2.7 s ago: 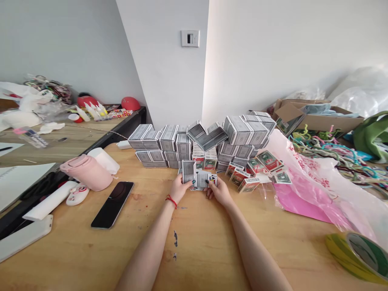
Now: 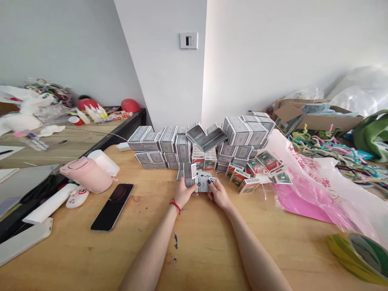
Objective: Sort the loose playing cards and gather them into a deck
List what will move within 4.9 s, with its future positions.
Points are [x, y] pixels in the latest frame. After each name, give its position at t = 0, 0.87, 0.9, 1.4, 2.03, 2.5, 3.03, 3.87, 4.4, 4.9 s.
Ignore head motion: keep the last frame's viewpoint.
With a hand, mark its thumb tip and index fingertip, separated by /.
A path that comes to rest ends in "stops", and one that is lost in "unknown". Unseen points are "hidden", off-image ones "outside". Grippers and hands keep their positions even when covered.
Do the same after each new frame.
interlocked folded gray-backed playing cards: [197, 179] [197, 179] [197, 179] [197, 179] [197, 180] [197, 179] [197, 179] [202, 189] [199, 199] [198, 201]
left hand: [198, 184]/[192, 179] [199, 183]/[192, 178] [199, 183]/[192, 178] [200, 184]/[192, 179] [199, 185]/[193, 178] [198, 185]/[193, 178] [199, 185]/[192, 178] [196, 189]/[195, 178] [199, 189]/[200, 179] [199, 189]/[200, 182]
right hand: [209, 182]/[209, 184] [212, 179]/[214, 184] [212, 180]/[214, 185] [211, 180]/[213, 185] [210, 182]/[212, 187] [211, 182]/[213, 186] [210, 181]/[213, 187] [215, 179]/[212, 176] [207, 184]/[206, 180] [207, 185]/[206, 183]

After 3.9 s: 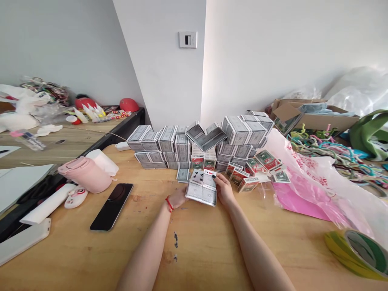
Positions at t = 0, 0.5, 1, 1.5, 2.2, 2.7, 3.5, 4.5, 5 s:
interlocked folded gray-backed playing cards: [201, 188] [199, 198] [198, 200] [202, 198] [200, 172] [199, 172] [201, 169] [193, 184] [195, 195]
left hand: [195, 188]/[195, 178] [199, 188]/[200, 179] [199, 188]/[200, 181] [198, 186]/[201, 183] [197, 183]/[196, 184] [197, 185]/[196, 187] [196, 183]/[194, 186] [193, 180]/[197, 178] [195, 184]/[197, 177]
right hand: [214, 178]/[212, 175] [207, 183]/[205, 179] [207, 184]/[205, 182] [208, 184]/[207, 184] [207, 185]/[204, 185] [200, 188]/[201, 191] [197, 188]/[200, 192] [207, 185]/[201, 180] [207, 184]/[207, 175]

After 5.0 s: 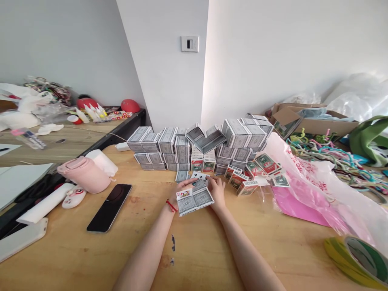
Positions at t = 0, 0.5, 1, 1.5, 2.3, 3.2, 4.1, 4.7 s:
interlocked folded gray-backed playing cards: [194, 197] [195, 190] [187, 187] [187, 184] [188, 186] stops
black clubs playing card: hidden [205, 177] [212, 174] [205, 179] [206, 185] stops
left hand: [194, 186]/[196, 180] [189, 180]/[188, 178] [180, 175]/[184, 175] [181, 177]/[182, 175] [185, 179]/[181, 174] stops
right hand: [206, 186]/[206, 177] [209, 185]/[208, 181] [219, 178]/[217, 181] [214, 180]/[212, 179] [211, 182]/[212, 187] [209, 182]/[211, 180] stops

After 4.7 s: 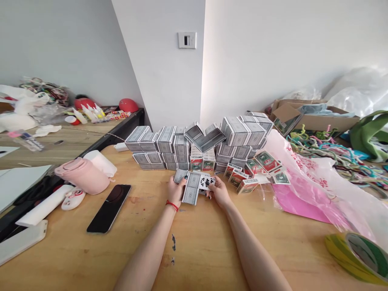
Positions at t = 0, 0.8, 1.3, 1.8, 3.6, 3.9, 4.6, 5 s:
interlocked folded gray-backed playing cards: [190, 187] [194, 186] [195, 186] [196, 186] [197, 190] [197, 190] [200, 188] [200, 188]
left hand: [185, 179]/[181, 176] [194, 182]/[187, 177] [195, 183]/[189, 178] [193, 181]/[188, 176] [192, 184]/[187, 178] stops

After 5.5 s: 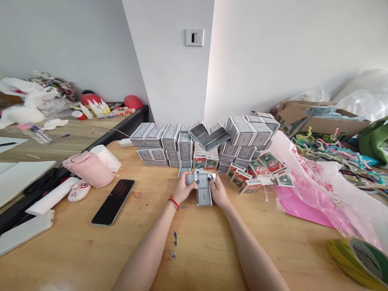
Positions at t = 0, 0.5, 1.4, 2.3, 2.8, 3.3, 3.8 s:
left hand: [196, 183]/[192, 175] [196, 183]/[193, 176] [200, 189]/[199, 176] [202, 191]/[201, 179] [202, 192]/[201, 180] stops
right hand: [210, 180]/[209, 176] [208, 181]/[209, 176] [215, 178]/[216, 179] [219, 177]/[219, 178] [218, 178]/[219, 181] [217, 179]/[220, 183] [216, 181]/[219, 183]

